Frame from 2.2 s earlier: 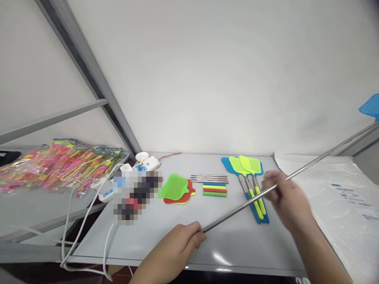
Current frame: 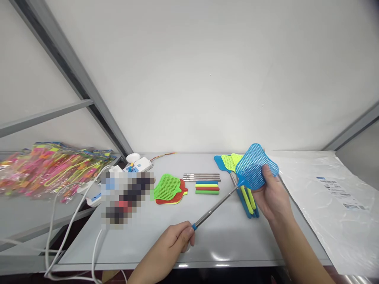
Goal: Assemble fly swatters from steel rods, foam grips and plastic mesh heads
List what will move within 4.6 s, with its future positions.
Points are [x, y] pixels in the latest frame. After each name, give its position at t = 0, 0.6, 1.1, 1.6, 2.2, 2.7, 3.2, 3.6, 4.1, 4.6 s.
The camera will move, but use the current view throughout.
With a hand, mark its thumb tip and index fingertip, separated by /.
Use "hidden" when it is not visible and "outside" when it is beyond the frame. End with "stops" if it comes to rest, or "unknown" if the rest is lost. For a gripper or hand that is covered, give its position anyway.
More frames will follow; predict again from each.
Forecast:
blue fly swatter: [228, 196] [255, 191] [245, 170] [241, 172] [241, 179] stops
green foam grip: [207, 192] [207, 192] [207, 192] [207, 192] [207, 192] [209, 194] [210, 208] [197, 215] [195, 213] [194, 211]
telescopic steel rod: hidden hidden hidden hidden [196, 174] [207, 160] [230, 165] [226, 173] [208, 188] [198, 191]
left hand: [193, 225]/[192, 247] [254, 221]/[259, 218] [213, 197]/[218, 197] [204, 198]/[209, 199] [182, 207]/[188, 202] [194, 202]/[198, 196] [198, 209]/[198, 206] [203, 211]/[204, 209] [195, 213]/[200, 212] [194, 211]/[200, 209]
right hand: [263, 164]/[255, 162] [247, 203]/[246, 205] [244, 172]/[248, 182] [241, 174]/[249, 185] [202, 172]/[204, 175] [208, 162]/[208, 163] [229, 164]/[226, 174] [226, 172]/[218, 180] [199, 195]/[197, 201] [190, 200]/[188, 207]

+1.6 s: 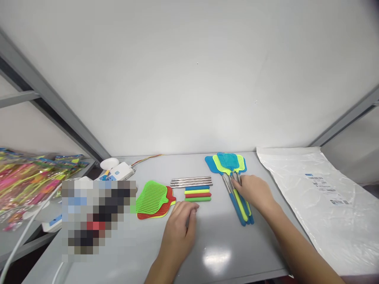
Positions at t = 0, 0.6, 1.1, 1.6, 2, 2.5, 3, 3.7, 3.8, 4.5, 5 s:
blue fly swatter: [233, 175] [234, 183] stops
green foam grip: [198, 200] [198, 200] [200, 202] [201, 217] [186, 232] [184, 227] [183, 225] hidden hidden hidden outside
telescopic steel rod: hidden [186, 180] [197, 164] [222, 173] [218, 185] [198, 207] [185, 210] [182, 218] [176, 222] [118, 246] [119, 244]
left hand: [194, 211]/[200, 211] [168, 224]/[175, 217] [182, 217]/[188, 209] [187, 223]/[188, 219] [192, 233]/[193, 228] [184, 233]/[189, 231] [181, 231]/[189, 227] [179, 245]/[185, 257] [172, 253]/[178, 269] [123, 257]/[140, 256] [117, 252]/[132, 251]
right hand: [234, 178]/[243, 190] [192, 178]/[194, 180] [198, 167]/[198, 167] [222, 173]/[219, 183] [219, 185]/[209, 194] [186, 218]/[184, 226] [175, 223]/[173, 234] [167, 202]/[170, 234] [157, 210]/[161, 245] [101, 237]/[106, 215] [141, 200]/[150, 182]

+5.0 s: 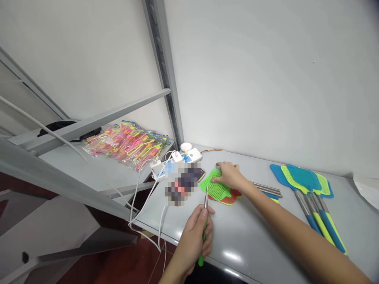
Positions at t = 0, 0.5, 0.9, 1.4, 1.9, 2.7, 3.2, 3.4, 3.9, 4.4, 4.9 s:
green mesh swatter head: [216, 185] [265, 179] [310, 190] [306, 197] [298, 196] outside hidden hidden hidden hidden hidden
green foam grip: [203, 243] [232, 250] [238, 260] [246, 274] outside hidden hidden hidden hidden [235, 225] [238, 227]
telescopic steel rod: [206, 204] [240, 211] [274, 224] [279, 232] [280, 232] [353, 231] outside outside outside outside outside
left hand: [207, 208]/[214, 214] [239, 218]/[245, 227] [270, 230]/[281, 244] [274, 237]/[282, 256] [279, 237]/[277, 260] [298, 250]/[295, 271] [270, 243]/[258, 254] [260, 235]/[249, 249] [252, 229]/[245, 241] [241, 228]/[231, 239] [248, 231]/[239, 245]
right hand: [210, 179]/[216, 167] [285, 170]/[275, 162] [345, 189]/[330, 174] [342, 195]/[324, 181] [327, 186]/[310, 177] [371, 213]/[344, 217] outside outside outside outside outside

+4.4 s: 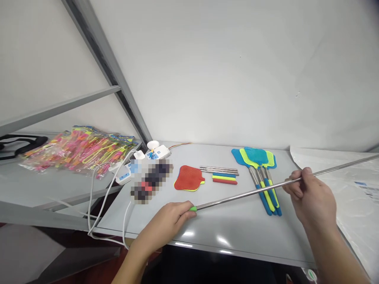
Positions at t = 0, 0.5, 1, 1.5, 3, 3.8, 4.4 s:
green mesh swatter head: hidden hidden outside [317, 165] [218, 141] [261, 152] [259, 153]
green foam grip: [191, 209] [194, 210] [189, 215] hidden [229, 204] [273, 180] [272, 191]
telescopic steel rod: [284, 183] [289, 186] [273, 189] [242, 199] [223, 175] [267, 170] [265, 173]
left hand: [196, 210]/[188, 221] [201, 211]/[195, 225] [196, 215]/[191, 231] [200, 219]/[197, 235] [226, 183]/[233, 194] [201, 175]/[203, 177] [195, 178]/[198, 183]
right hand: [304, 167]/[293, 176] [302, 171]/[291, 182] [317, 164]/[301, 164] [283, 170]/[263, 166] [243, 191]/[238, 181] [270, 177]/[269, 172] [270, 176]/[268, 174]

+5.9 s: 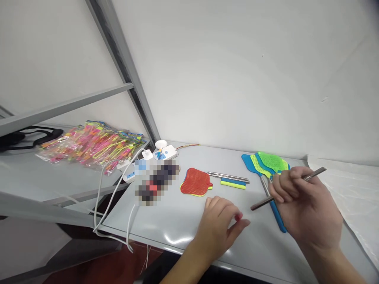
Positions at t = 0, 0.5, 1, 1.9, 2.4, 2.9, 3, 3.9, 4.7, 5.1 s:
red mesh swatter head: [195, 182] [195, 182] [195, 182] [195, 182] [195, 182] [196, 184] [195, 184] [284, 169] [281, 174] [287, 175]
red foam grip: [238, 219] [250, 212] [245, 215] [218, 216] [193, 228] [168, 241] [167, 240] hidden [222, 215] [221, 214]
telescopic steel rod: [288, 189] [302, 200] [292, 201] [229, 205] [185, 212] [167, 200] [167, 199] [253, 197] [254, 194] [252, 192]
left hand: [245, 221]/[240, 219] [267, 221]/[255, 217] [263, 220]/[250, 218] [216, 215]/[217, 234] [188, 217]/[193, 227] [169, 203]/[171, 219] [168, 203]/[171, 219] [252, 203]/[255, 216] [251, 196]/[240, 213] [249, 194]/[238, 211]
right hand: [294, 180]/[296, 181] [321, 180]/[307, 206] [298, 177]/[295, 206] [247, 163]/[238, 180] [191, 176]/[181, 183] [190, 198]/[190, 171] [189, 198]/[189, 169] [303, 166]/[299, 178] [284, 174]/[280, 186] [290, 175]/[286, 182]

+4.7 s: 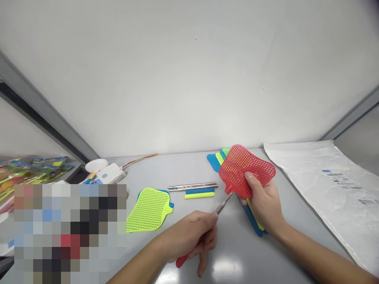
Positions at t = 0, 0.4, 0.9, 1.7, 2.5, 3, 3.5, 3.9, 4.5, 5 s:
red mesh swatter head: [245, 171] [250, 170] [249, 175] [235, 185] outside outside outside outside outside [274, 158]
red foam grip: [185, 256] [185, 253] [182, 258] [175, 281] hidden hidden hidden [173, 266] [169, 251] [167, 240]
telescopic steel rod: [221, 207] [219, 205] [220, 207] [214, 214] outside [302, 272] [336, 221] [308, 170] [264, 181] [211, 207]
left hand: [218, 212]/[207, 244] [215, 210]/[205, 242] [217, 213]/[206, 244] [217, 214]/[220, 231] outside outside outside [175, 272]/outside unknown
right hand: [246, 173]/[246, 188] [252, 171]/[251, 181] [248, 177]/[251, 193] [226, 195]/[237, 213] [322, 217]/[308, 238] [348, 218]/[316, 228] [312, 213]/[289, 226] [307, 158]/[284, 170] [254, 172]/[230, 169] [232, 178]/[210, 180]

